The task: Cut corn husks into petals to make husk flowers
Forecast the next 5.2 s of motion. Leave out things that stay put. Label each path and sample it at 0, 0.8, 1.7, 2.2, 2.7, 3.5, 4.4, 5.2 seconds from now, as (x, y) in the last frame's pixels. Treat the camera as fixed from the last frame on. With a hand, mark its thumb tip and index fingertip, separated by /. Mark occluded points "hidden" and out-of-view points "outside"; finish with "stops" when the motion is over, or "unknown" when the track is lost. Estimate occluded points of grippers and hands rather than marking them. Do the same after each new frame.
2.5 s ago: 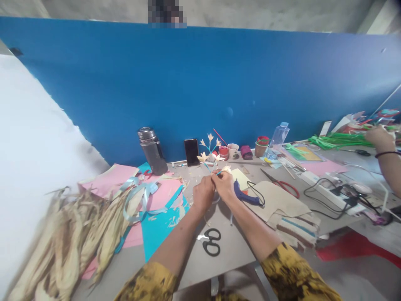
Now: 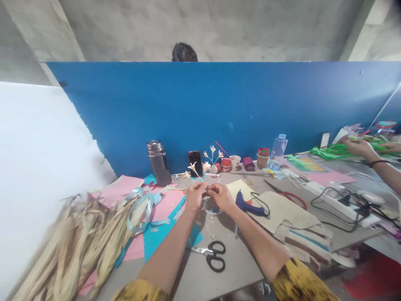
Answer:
husk flower sprig with blue stem: (200, 175) (203, 173) (212, 164) (206, 169) (198, 173) (201, 170) (196, 161) (209, 159)
left hand: (208, 182)/(207, 187) (211, 188)/(210, 188) (207, 186)/(206, 195) (210, 188)/(209, 190) (209, 187)/(207, 189) (209, 187)/(206, 186) (205, 175)/(202, 175) (215, 170)/(213, 171)
right hand: (209, 192)/(209, 194) (211, 192)/(209, 194) (213, 190)/(211, 191) (211, 193)/(208, 194) (210, 195)/(208, 197) (210, 194)/(209, 196) (212, 193)/(209, 195) (217, 190)/(214, 195)

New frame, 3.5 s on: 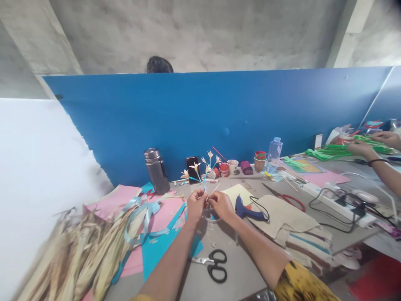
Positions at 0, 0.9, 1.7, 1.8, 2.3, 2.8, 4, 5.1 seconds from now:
husk flower sprig with blue stem: (199, 176) (194, 167) (207, 164) (207, 163) (211, 162) (210, 163) (205, 165) (209, 164)
left hand: (208, 193)/(205, 192) (204, 181)/(200, 181) (213, 176)/(212, 176) (214, 175)/(212, 177) (217, 173)/(214, 175) (211, 173)/(210, 175) (210, 174)/(209, 176) (215, 175)/(214, 176)
right hand: (210, 200)/(209, 202) (211, 199)/(208, 201) (216, 195)/(213, 201) (217, 195)/(214, 199) (216, 195)/(213, 200) (213, 199)/(210, 202) (211, 197)/(209, 204) (209, 202)/(208, 204)

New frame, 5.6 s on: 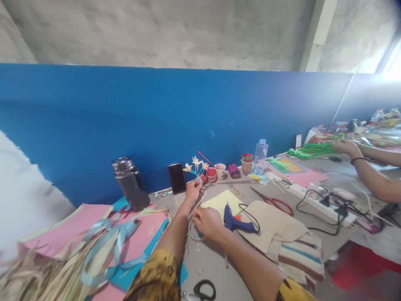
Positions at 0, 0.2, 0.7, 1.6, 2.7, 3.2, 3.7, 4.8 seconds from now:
husk flower sprig with blue stem: (196, 170) (194, 170) (195, 170) (193, 171) (191, 174) (189, 175) (192, 172) (197, 168)
right hand: (194, 218)/(195, 220) (195, 219)/(195, 221) (195, 219)/(195, 222) (194, 220)/(194, 223) (207, 182)/(208, 181) (204, 186)/(207, 182) (204, 183)/(203, 183) (202, 181)/(202, 180)

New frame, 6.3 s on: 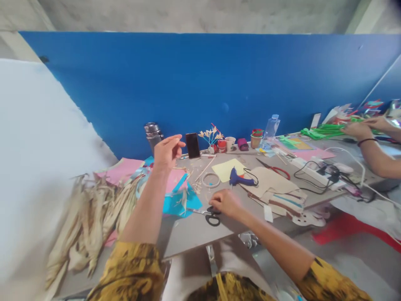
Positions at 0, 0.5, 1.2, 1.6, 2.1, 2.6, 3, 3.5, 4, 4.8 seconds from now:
small corn husk piece: (184, 199) (184, 199) (198, 182) (196, 181) (198, 186) (199, 185) (209, 176) stops
left hand: (180, 141)/(181, 139) (184, 193)/(181, 193) (197, 179)/(194, 178) (196, 181)/(194, 184) (196, 181)/(192, 190) (198, 183)/(193, 191) (189, 178)/(189, 180) (183, 184)/(181, 182) (198, 189)/(198, 189) unknown
right hand: (211, 202)/(211, 208) (206, 192)/(210, 196) (198, 181)/(200, 183) (199, 181)/(200, 185) (201, 184)/(201, 186) (200, 181)/(203, 185) (208, 169)/(213, 175) stops

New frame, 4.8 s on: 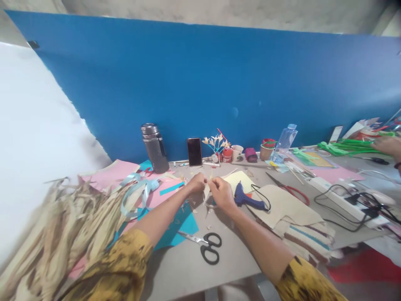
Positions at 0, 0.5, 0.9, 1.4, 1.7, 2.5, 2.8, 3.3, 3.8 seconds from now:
small corn husk piece: (207, 191) (207, 188) (203, 193) (202, 192) (202, 190) (204, 184) (201, 187) (200, 196) (201, 196)
right hand: (210, 182)/(214, 190) (210, 180)/(213, 188) (205, 188)/(205, 192) (209, 184)/(208, 187) (209, 183)/(209, 185) (213, 179)/(214, 181) (207, 186)/(207, 184) (202, 197)/(200, 199) (207, 197)/(202, 197)

